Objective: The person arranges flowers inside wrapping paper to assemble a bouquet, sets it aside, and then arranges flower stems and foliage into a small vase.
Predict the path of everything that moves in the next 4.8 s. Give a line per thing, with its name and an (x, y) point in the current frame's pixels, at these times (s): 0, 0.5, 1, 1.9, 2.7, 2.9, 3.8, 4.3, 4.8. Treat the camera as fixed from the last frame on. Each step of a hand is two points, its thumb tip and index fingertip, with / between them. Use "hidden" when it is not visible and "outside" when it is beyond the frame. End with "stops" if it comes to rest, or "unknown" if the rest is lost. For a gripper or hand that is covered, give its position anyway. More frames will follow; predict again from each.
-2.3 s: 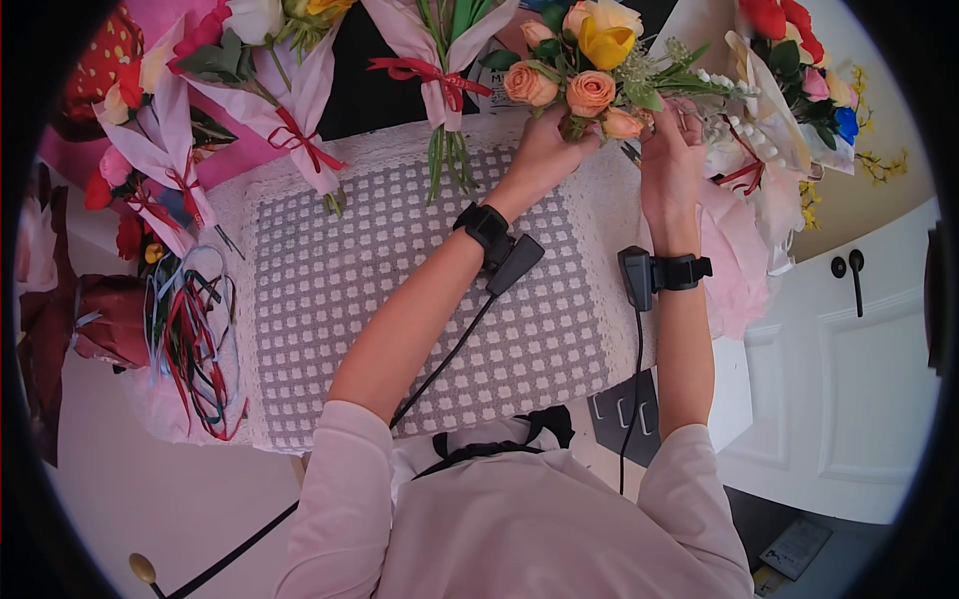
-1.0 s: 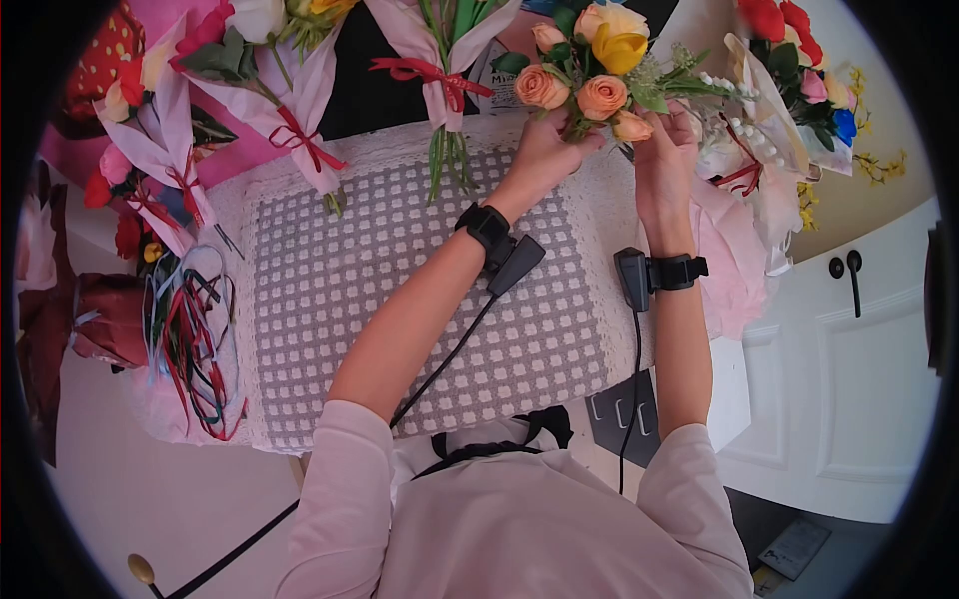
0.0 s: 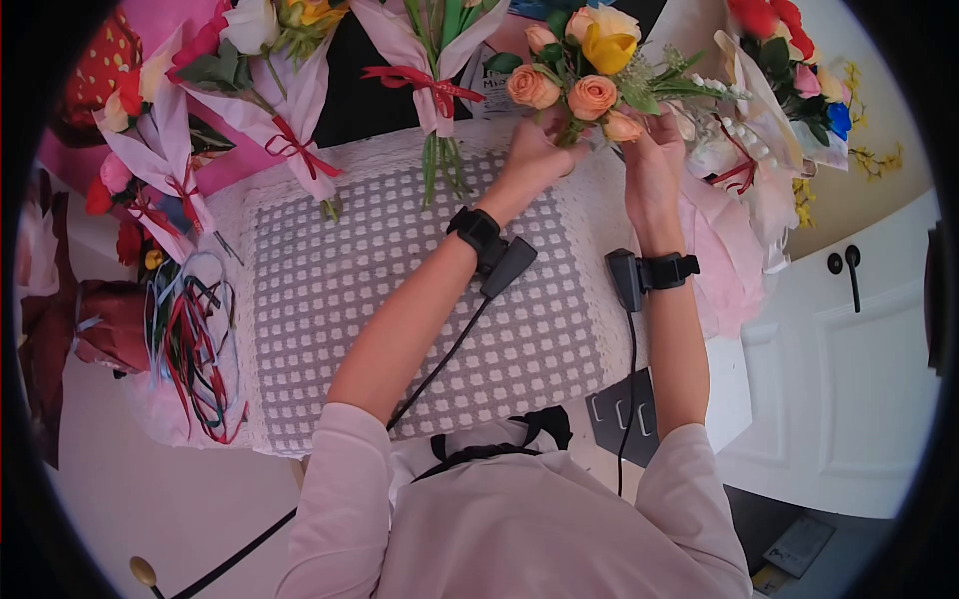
small yellow vase with peach roses and a yellow tulip: (595, 75) (592, 74) (592, 73) (591, 78) (570, 73) (573, 70) (580, 60) (587, 63) (595, 68)
left hand: (590, 149)/(585, 122) (591, 140)/(591, 120) (598, 137)/(593, 108) (582, 148)/(575, 129) (567, 158)/(565, 142) (565, 151)/(563, 135) (571, 134)/(566, 113) (567, 133)/(567, 112) (582, 137)/(578, 116)
right hand: (631, 114)/(644, 102) (616, 119)/(630, 101) (611, 125)/(625, 100) (606, 123)/(614, 105) (597, 126)/(598, 100) (598, 122)/(604, 94) (593, 123)/(621, 81) stops

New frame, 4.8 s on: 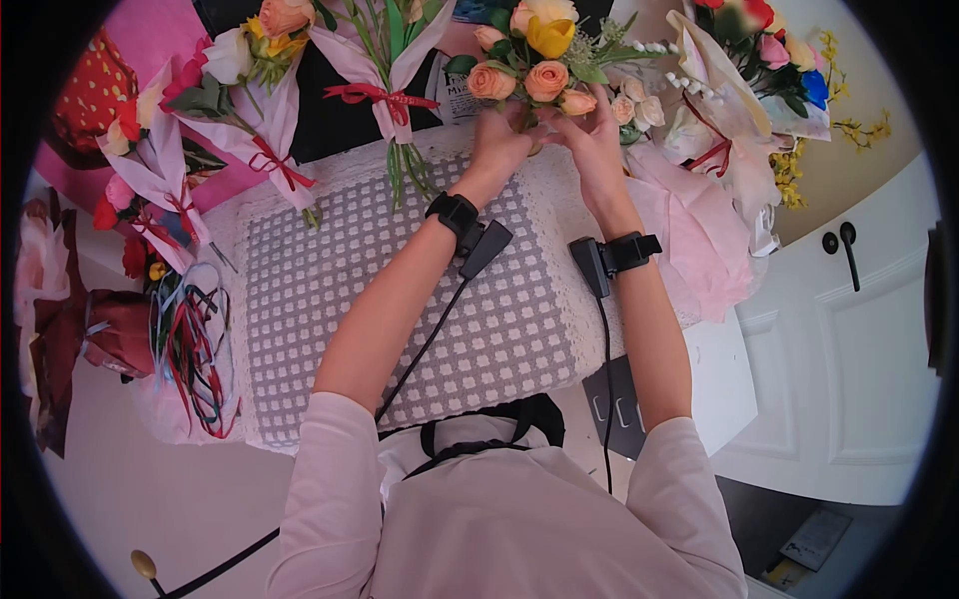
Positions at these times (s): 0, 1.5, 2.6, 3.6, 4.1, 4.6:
small yellow vase with peach roses and a yellow tulip: (547, 63) (555, 67) (602, 96) (604, 120) (589, 124) (604, 124)
left hand: (543, 132)/(539, 112) (542, 143)/(531, 125) (595, 186)/(592, 171) (581, 202)/(582, 177) (563, 206)/(566, 185) (566, 216)/(572, 186)
right hand: (550, 113)/(572, 73) (547, 135)/(567, 105) (585, 164)/(590, 141) (571, 178)/(570, 154) (560, 188)/(564, 162) (564, 188)/(565, 170)

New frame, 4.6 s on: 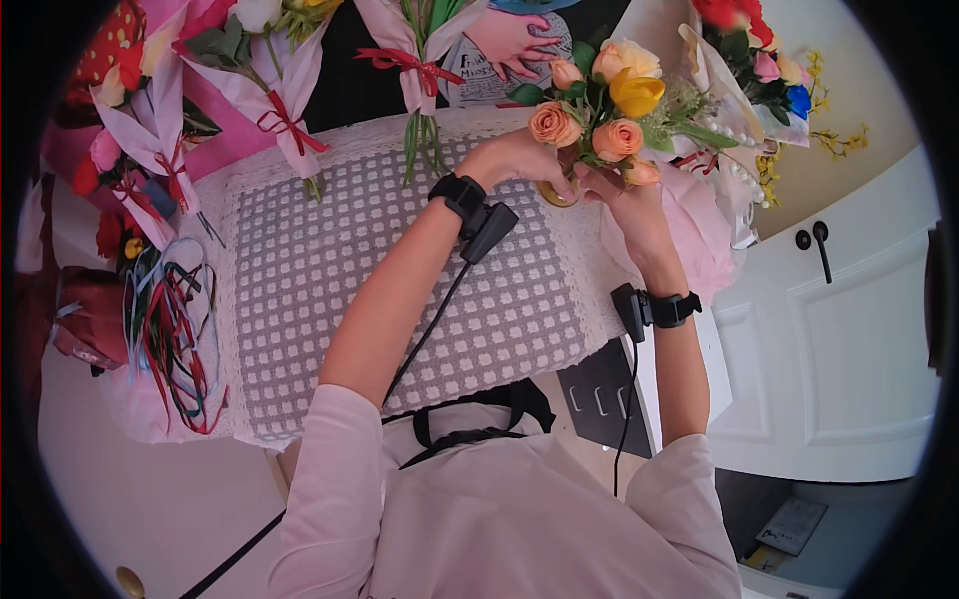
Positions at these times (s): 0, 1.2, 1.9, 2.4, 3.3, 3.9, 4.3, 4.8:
small yellow vase with peach roses and a yellow tulip: (617, 117) (572, 87) (559, 54) (549, 56) (566, 56) (582, 63) (576, 59) (569, 59)
left hand: (574, 199)/(577, 173) (555, 142)/(553, 120) (540, 114)/(539, 99) (530, 107)/(528, 100) (541, 104)/(529, 87) (546, 108)/(541, 95) stops
right hand: (582, 171)/(582, 155) (588, 229)/(599, 197) (606, 218)/(607, 192) (716, 80)/(690, 67) (693, 54)/(678, 45) (661, 58)/(656, 68) (649, 55)/(639, 56) (632, 62)/(625, 61)

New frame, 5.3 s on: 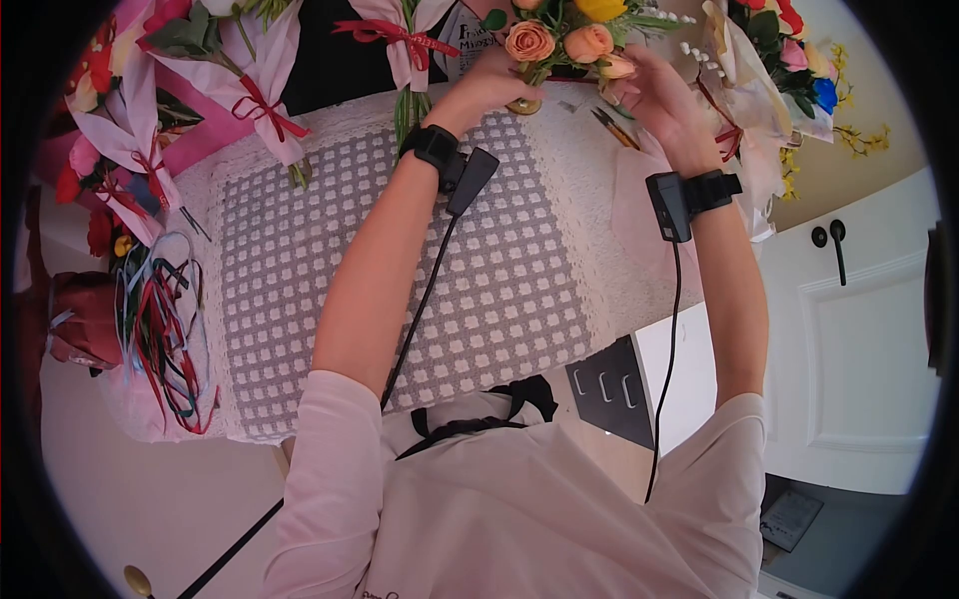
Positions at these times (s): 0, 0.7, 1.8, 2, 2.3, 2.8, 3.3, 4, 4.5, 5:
small yellow vase with peach roses and a yellow tulip: (580, 33) (569, 29) (587, 44) (591, 54) (560, 127) (562, 164) (561, 168) (564, 165) (596, 161) (685, 162)
left hand: (547, 95)/(544, 67) (559, 106)/(561, 93) (557, 141)/(559, 113) (564, 170)/(571, 141) (541, 243)/(544, 214) (533, 272)/(522, 221) (527, 299)/(506, 216) (487, 290)/(502, 210) stops
right hand: (628, 45)/(617, 46) (599, 52)/(587, 47) (582, 119)/(578, 90) (590, 155)/(590, 111) (587, 253)/(592, 184) (547, 285)/(559, 233) (554, 282)/(567, 230) (530, 273)/(540, 239) (532, 248)/(531, 231) (634, 226)/(629, 216)

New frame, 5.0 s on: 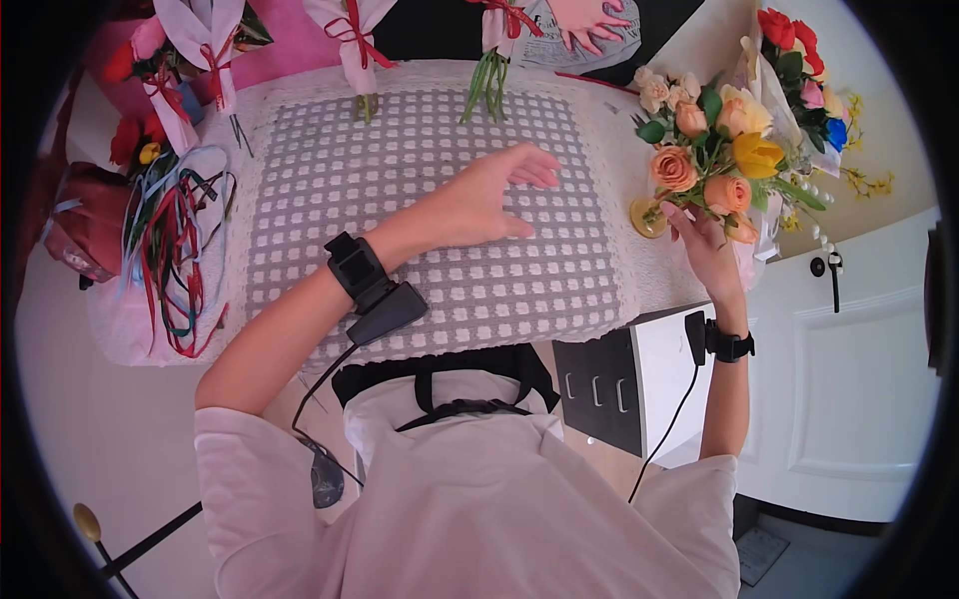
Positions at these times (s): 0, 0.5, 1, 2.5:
small yellow vase with peach roses and a yellow tulip: (715, 163) (716, 170) (713, 167) (611, 24)
right hand: (666, 211)/(661, 205) (665, 214)/(665, 196) (662, 211)/(666, 197) (568, 64)/(575, 71)

